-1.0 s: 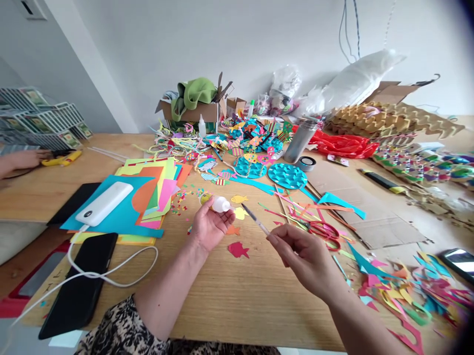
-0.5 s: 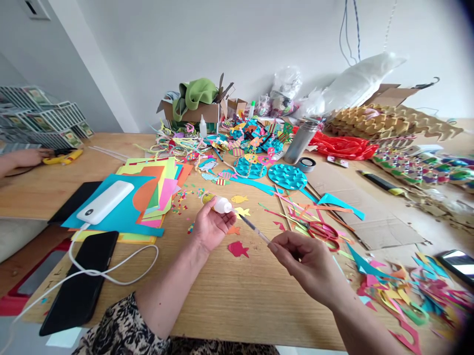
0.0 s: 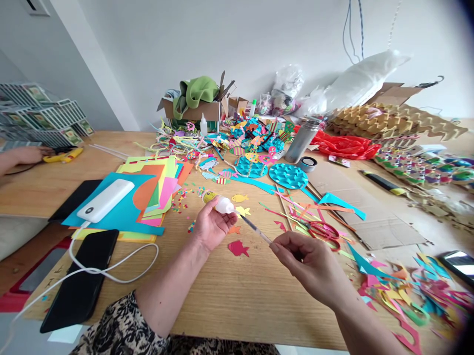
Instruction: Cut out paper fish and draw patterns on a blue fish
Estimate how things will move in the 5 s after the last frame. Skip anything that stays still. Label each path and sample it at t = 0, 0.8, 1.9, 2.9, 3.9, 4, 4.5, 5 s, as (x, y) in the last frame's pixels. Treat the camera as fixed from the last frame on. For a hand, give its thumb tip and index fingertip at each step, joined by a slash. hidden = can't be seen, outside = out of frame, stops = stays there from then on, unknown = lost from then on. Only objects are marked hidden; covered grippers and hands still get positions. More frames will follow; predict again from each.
clear pen with black grip: (257, 230) (261, 230) (264, 230) (264, 229) (270, 230) (278, 225) (279, 225) (275, 223)
left hand: (219, 198)/(224, 201) (220, 198)/(223, 200) (223, 198)/(223, 200) (224, 200)/(224, 201) (221, 199)/(225, 201) (220, 199)/(225, 201) (215, 198)/(225, 203) (226, 197)/(233, 213)
right hand: (270, 243)/(274, 259) (277, 246)/(278, 249) (287, 246)/(282, 243) (286, 245)/(281, 243) (290, 238)/(291, 249) (297, 234)/(296, 244) (290, 234)/(292, 242) (276, 228)/(281, 234)

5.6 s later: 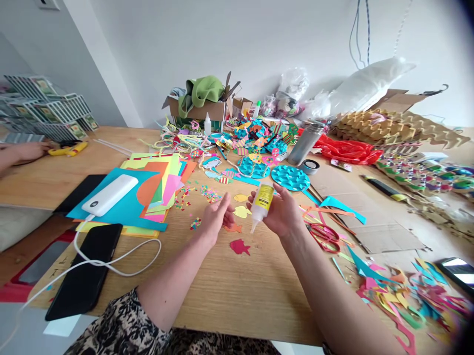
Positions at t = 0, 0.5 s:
white glue bottle with yellow label: (261, 203) (272, 194)
left hand: (231, 194)/(234, 212) (222, 191)/(225, 205)
right hand: (271, 184)/(260, 189) (287, 173)/(276, 180)

